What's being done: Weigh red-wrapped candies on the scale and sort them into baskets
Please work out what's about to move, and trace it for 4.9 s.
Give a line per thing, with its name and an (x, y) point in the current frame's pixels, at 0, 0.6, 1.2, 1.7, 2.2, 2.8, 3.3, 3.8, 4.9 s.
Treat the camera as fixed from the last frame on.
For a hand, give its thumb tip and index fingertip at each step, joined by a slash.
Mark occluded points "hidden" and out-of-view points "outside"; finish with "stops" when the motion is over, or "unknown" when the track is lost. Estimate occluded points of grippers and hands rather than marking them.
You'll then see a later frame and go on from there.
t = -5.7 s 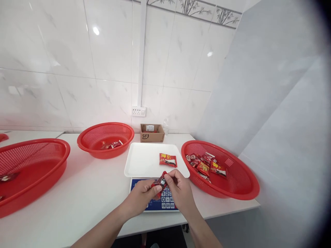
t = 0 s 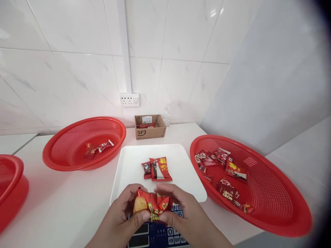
large red snack packet with yellow lettering and white picture: (160, 169) (159, 167) (169, 159) (169, 162) (169, 162) (170, 160) (166, 163) stops
small dark red candy with black and white print: (147, 169) (147, 169) (150, 163) (152, 155) stops
red snack packet with round cracker picture: (152, 205) (143, 202) (135, 207) (153, 201) (147, 182) (152, 174) (150, 170) (149, 172) hidden
left hand: (151, 208)/(149, 196) (143, 200)/(141, 194) (130, 202)/(128, 187) (151, 201)/(149, 190) (142, 182)/(138, 162) (152, 177)/(156, 169) (153, 174)/(150, 163) (152, 179)/(150, 165) (131, 203)/(130, 190)
right hand: (157, 214)/(154, 188) (162, 181)/(154, 173) (153, 178)/(145, 169) (160, 194)/(158, 196) (169, 177)/(166, 166) (168, 177)/(164, 165) (164, 181)/(159, 169) (165, 181)/(161, 170) (198, 165)/(198, 161)

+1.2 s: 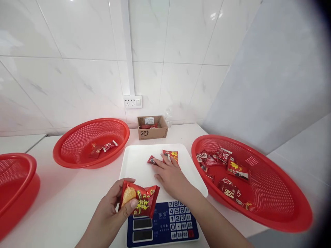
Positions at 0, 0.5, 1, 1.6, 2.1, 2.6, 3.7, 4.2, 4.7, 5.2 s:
small dark red candy with black and white print: (153, 161) (155, 154) stops
red snack packet with round cracker picture: (140, 200) (157, 194) (151, 179) (155, 171) (153, 168) (153, 169) hidden hidden hidden hidden
left hand: (135, 195)/(133, 183) (155, 194)/(153, 185) (146, 178)/(142, 160) (155, 174)/(159, 167) (156, 172)/(152, 161) (155, 176)/(153, 164) (136, 196)/(135, 185) unknown
right hand: (156, 175)/(149, 167) (163, 188)/(161, 191) (171, 173)/(169, 164) (171, 174)/(167, 164) (166, 178)/(162, 167) (168, 178)/(163, 168) (200, 164)/(200, 161) (203, 157)/(203, 153) (209, 148)/(205, 149) (167, 171)/(162, 163)

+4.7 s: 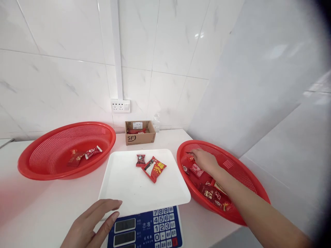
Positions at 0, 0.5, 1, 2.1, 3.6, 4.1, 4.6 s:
large red snack packet with yellow lettering and white picture: (154, 169) (154, 169) (156, 167) (150, 170) (148, 165) (146, 165) (152, 169)
small dark red candy with black and white print: (141, 161) (141, 161) (141, 161) (142, 167) hidden hidden hidden
small dark red wrapped candy: hidden (158, 188) (145, 186) (144, 184) (149, 177) (143, 177) (143, 183)
left hand: (115, 214)/(119, 206) (132, 207)/(139, 195) (134, 189)/(143, 182) (143, 192)/(148, 172) (155, 177)/(149, 158) (148, 179)/(145, 155) (150, 185)/(150, 160)
right hand: (192, 154)/(189, 154) (152, 178)/(147, 170) (147, 193)/(143, 178) (148, 188)/(141, 178) (197, 185)/(194, 176) (197, 186)/(193, 178) (197, 187)/(193, 180)

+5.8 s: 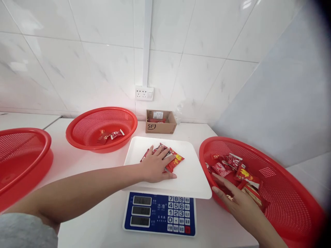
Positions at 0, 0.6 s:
left hand: (179, 177)/(176, 156) (176, 168)/(175, 151)

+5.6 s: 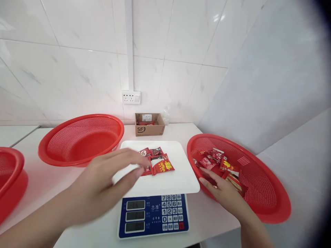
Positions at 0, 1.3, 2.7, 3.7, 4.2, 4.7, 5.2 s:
large red snack packet with yellow lettering and white picture: (161, 164) (157, 167) (160, 167) (157, 170) stops
small red wrapped candy: (146, 154) (148, 151) (156, 150) (148, 147) hidden hidden hidden
small dark red wrapped candy: (147, 169) (146, 166) (150, 166) (140, 169) (140, 169) (137, 159) (78, 147)
left hand: (135, 173)/(143, 169) (151, 173)/(153, 150) (162, 177)/(161, 152) (150, 152)/(148, 149) (111, 136)/(114, 132) (128, 163)/(140, 160) (154, 162)/(151, 152)
right hand: (201, 177)/(200, 169) (163, 176)/(152, 174) (162, 161)/(159, 152) (198, 171)/(197, 163) stops

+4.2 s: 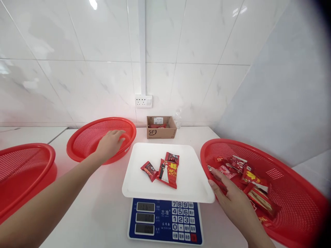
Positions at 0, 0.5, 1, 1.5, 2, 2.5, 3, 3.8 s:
large red snack packet with yellow lettering and white picture: (168, 173) (168, 173) (168, 173) (158, 170) (92, 154) stops
small dark red candy with black and white print: (172, 158) (172, 158) (172, 158) (172, 158) (172, 158) (171, 157) (164, 167) (160, 186)
small dark red wrapped candy: (150, 170) (147, 161) (96, 147) stops
left hand: (124, 137)/(126, 134) (139, 164)/(151, 161) (164, 165)/(161, 154) (156, 164)/(163, 155) (163, 156)/(166, 151) (167, 160)/(171, 157) (168, 177)/(170, 160) (163, 176)/(158, 193)
right hand: (211, 178)/(211, 170) (211, 178)/(210, 170) (211, 179)/(210, 170) (211, 180)/(210, 170) (210, 180)/(209, 169) (211, 179)/(210, 169) (211, 173)/(209, 166) (169, 170)/(174, 189)

